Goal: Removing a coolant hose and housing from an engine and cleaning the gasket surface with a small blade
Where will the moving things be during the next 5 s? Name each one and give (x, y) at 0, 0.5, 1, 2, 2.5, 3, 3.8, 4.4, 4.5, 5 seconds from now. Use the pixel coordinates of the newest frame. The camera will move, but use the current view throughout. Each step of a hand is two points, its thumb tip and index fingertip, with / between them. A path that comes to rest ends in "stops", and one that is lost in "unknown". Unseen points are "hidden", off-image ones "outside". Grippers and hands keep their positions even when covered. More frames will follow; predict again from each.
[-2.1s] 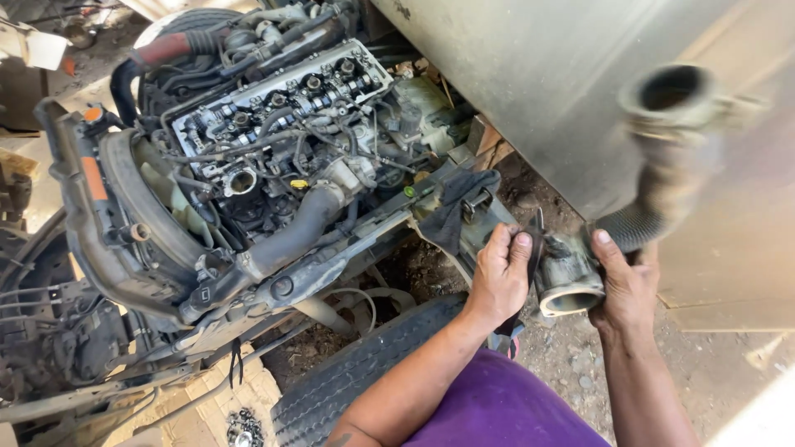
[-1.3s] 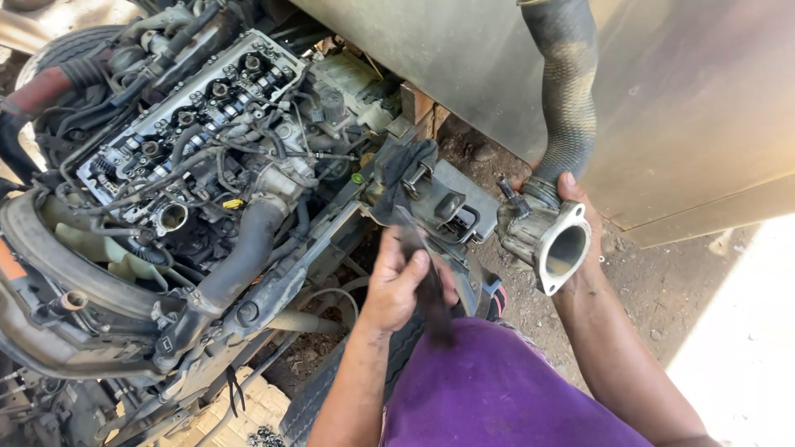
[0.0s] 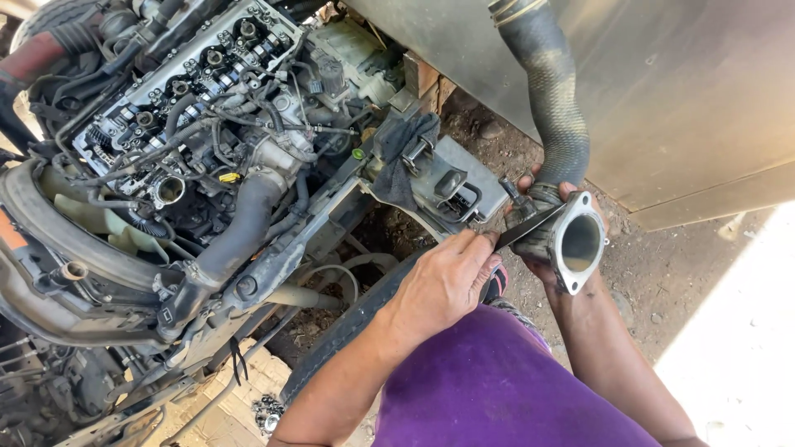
black coolant hose with metal housing: (564, 143) (556, 142) (550, 144) (586, 140) (598, 141) (617, 136) (657, 149) (642, 159) stops
small metal knife blade: (519, 231) (513, 220) (511, 206) (517, 202) (530, 221) (523, 208) (508, 221) (507, 235) (506, 235) (497, 227)
left hand: (496, 252)/(500, 243) (489, 242)/(485, 241) (494, 235)/(489, 231) (495, 222)/(492, 223) (504, 232)/(499, 238) (503, 235)/(496, 241) (491, 248)/(474, 248) (483, 250)/(462, 261) (488, 248)/(467, 254) (480, 234)/(463, 246)
right hand: (568, 178)/(543, 164) (560, 185)/(538, 173) (560, 190)/(541, 177) (579, 203)/(562, 192) (583, 204)/(567, 176) (590, 204)/(581, 168) (606, 213)/(616, 163) (612, 222)/(633, 164) (607, 223)/(623, 168) (613, 215)/(626, 165)

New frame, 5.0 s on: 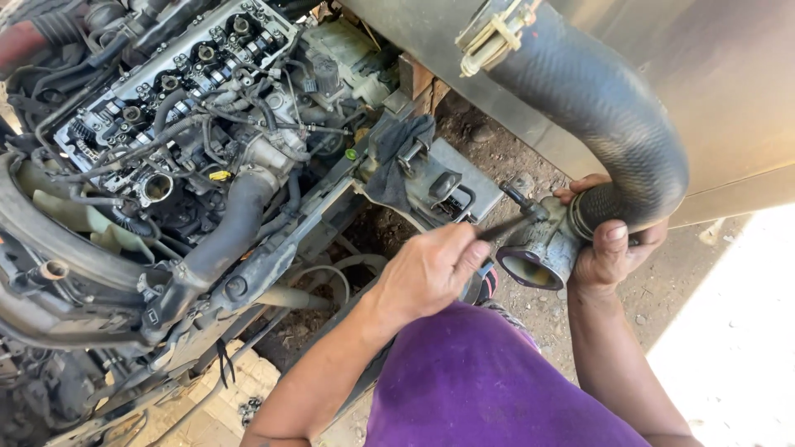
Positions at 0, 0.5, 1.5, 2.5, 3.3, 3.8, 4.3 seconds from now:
black coolant hose with metal housing: (643, 161) (659, 160) (660, 150) (594, 184) (578, 190) (584, 177) (558, 208)
small metal knife blade: (499, 231) (501, 218) (490, 213) (510, 237) (501, 240) (505, 242) (499, 243)
left hand: (482, 237)/(465, 249) (486, 239)/(470, 252) (482, 241)/(462, 254) (488, 247)/(468, 249) (484, 261)/(464, 259) stops
right hand: (616, 221)/(628, 171) (624, 223)/(632, 176) (640, 216)/(621, 172) (589, 248)/(609, 199) (597, 246)/(610, 198) (593, 243)/(606, 199) (576, 256)/(604, 209)

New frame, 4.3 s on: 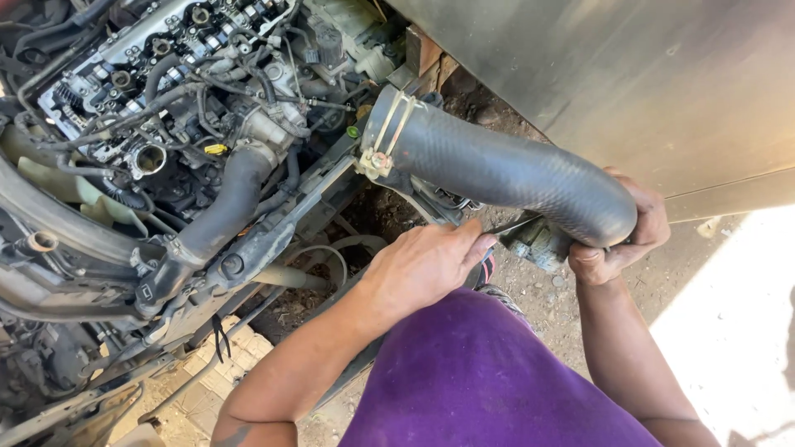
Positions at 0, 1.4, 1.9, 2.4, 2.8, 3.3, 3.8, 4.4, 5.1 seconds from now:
black coolant hose with metal housing: (569, 192) (583, 180) (576, 181) (580, 167) (569, 180) (569, 161) (561, 171) (667, 142) (664, 161)
small metal knife blade: (506, 227) (516, 230) (514, 223) (507, 213) (513, 221) (516, 209) (499, 191) (526, 213) (542, 222)
left hand: (489, 241)/(468, 244) (494, 235)/(475, 240) (495, 239)/(474, 240) (486, 230)/(468, 229) (497, 235)/(475, 241) (496, 230)/(475, 232) (483, 221)/(473, 228) (504, 224)/(484, 229) (514, 228)/(493, 236)
right hand: (585, 243)/(617, 195) (599, 236)/(628, 211) (591, 244)/(611, 190) (596, 232)/(610, 189) (584, 247)/(621, 204) (579, 238)/(615, 208) (573, 247)/(612, 204) (648, 231)/(671, 175) (648, 238)/(655, 225)

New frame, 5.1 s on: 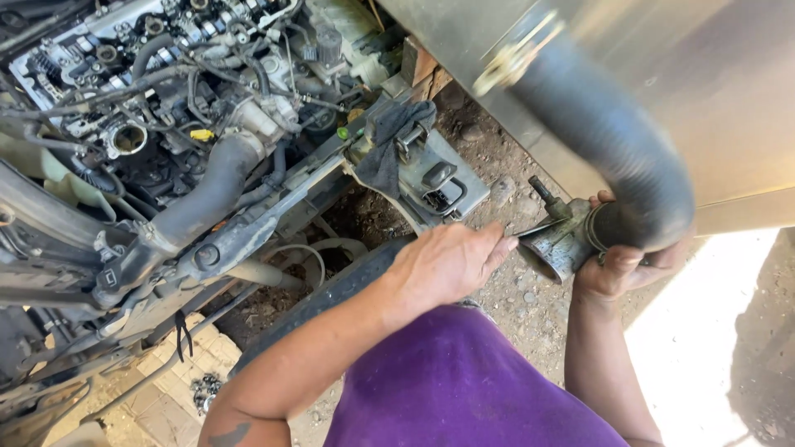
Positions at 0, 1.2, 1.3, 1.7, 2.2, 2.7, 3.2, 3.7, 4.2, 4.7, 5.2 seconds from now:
black coolant hose with metal housing: (646, 180) (574, 185) (577, 184) (635, 249) (567, 218) (516, 212) (521, 193) (633, 202) (589, 220) (539, 172) (529, 161)
small metal knife blade: (532, 232) (532, 230) (511, 199) (510, 214) (509, 233) (508, 252) (517, 264) (510, 259) (504, 253) (497, 248) (496, 235)
left hand: (505, 237)/(483, 243) (484, 235)/(496, 228) (481, 224)/(485, 221) (464, 280)/(436, 298) (486, 293)/(465, 295) (488, 281)/(465, 269) (495, 272)/(474, 278) (489, 284)/(469, 277) (469, 301)/(463, 288) (478, 263)/(464, 264) (475, 238)/(464, 246)
right hand: (630, 252)/(635, 240) (575, 262)/(615, 224) (582, 258)/(614, 217) (628, 244)/(618, 193) (611, 265)/(574, 191) (561, 261)/(536, 195) (569, 239)/(542, 187) (597, 220)/(568, 192) (590, 207)/(577, 188) (566, 224)/(563, 173) (549, 217)/(557, 170)

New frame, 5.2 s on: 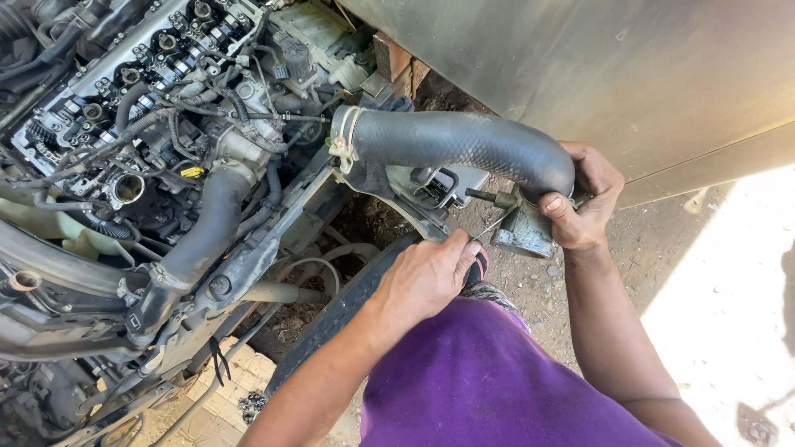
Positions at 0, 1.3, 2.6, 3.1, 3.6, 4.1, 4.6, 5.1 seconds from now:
black coolant hose with metal housing: (509, 149) (597, 148) (547, 142) (520, 153) (519, 154) (507, 159) (503, 162) (502, 162)
small metal knife blade: (487, 230) (506, 252) (397, 238) (406, 249) (365, 256) (355, 275) stops
left hand: (465, 235)/(458, 244) (488, 263)/(475, 257) (396, 260)/(394, 245) (400, 269)/(397, 254) (381, 258)/(375, 250) (366, 288)/(359, 282) (369, 285)/(356, 277) (367, 285)/(350, 277)
right hand: (536, 206)/(542, 153) (631, 170)/(560, 148) (548, 186)/(519, 167) (525, 197)/(498, 181) (525, 200)/(494, 178) (513, 200)/(485, 181) stops

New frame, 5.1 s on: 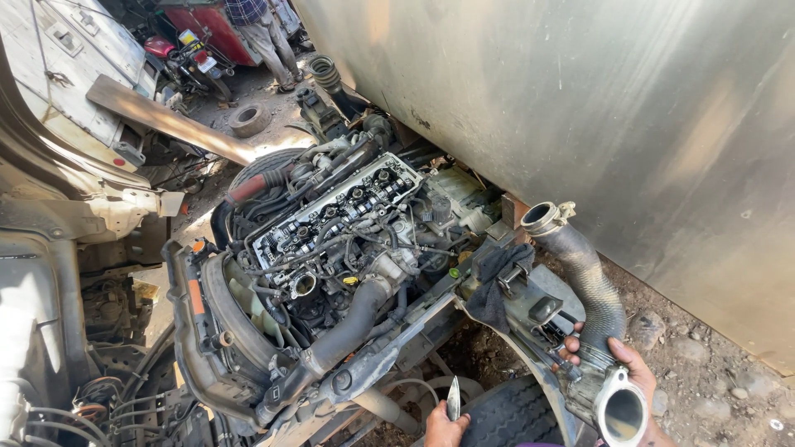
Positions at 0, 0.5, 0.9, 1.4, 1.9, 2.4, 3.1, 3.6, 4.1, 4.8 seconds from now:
black coolant hose with metal housing: (601, 304) (601, 302) (603, 300) (606, 303) (612, 305) (615, 304) (621, 302) (627, 293) (639, 293) (657, 293)
small metal knife blade: (453, 401) (455, 402) (455, 400) (458, 401) (459, 401) (464, 397) (502, 353) (534, 369) (560, 368) (451, 417)
left hand: (466, 417)/(450, 404) (465, 419)/(453, 410) (465, 418)/(457, 411) (469, 416)/(462, 410) (470, 416)/(461, 408) (476, 413)/(467, 404) (505, 359)/(511, 357) (526, 375)/(534, 370) (532, 389)/(542, 374) (529, 378)/(538, 354)
right hand: (612, 344)/(582, 324) (613, 341)/(581, 320) (615, 343)/(582, 321) (615, 346)/(584, 321) (620, 349)/(589, 325) (624, 348)/(592, 324) (636, 339)/(597, 315) (644, 336)/(602, 314) (648, 335)/(612, 311) (639, 347)/(632, 316)

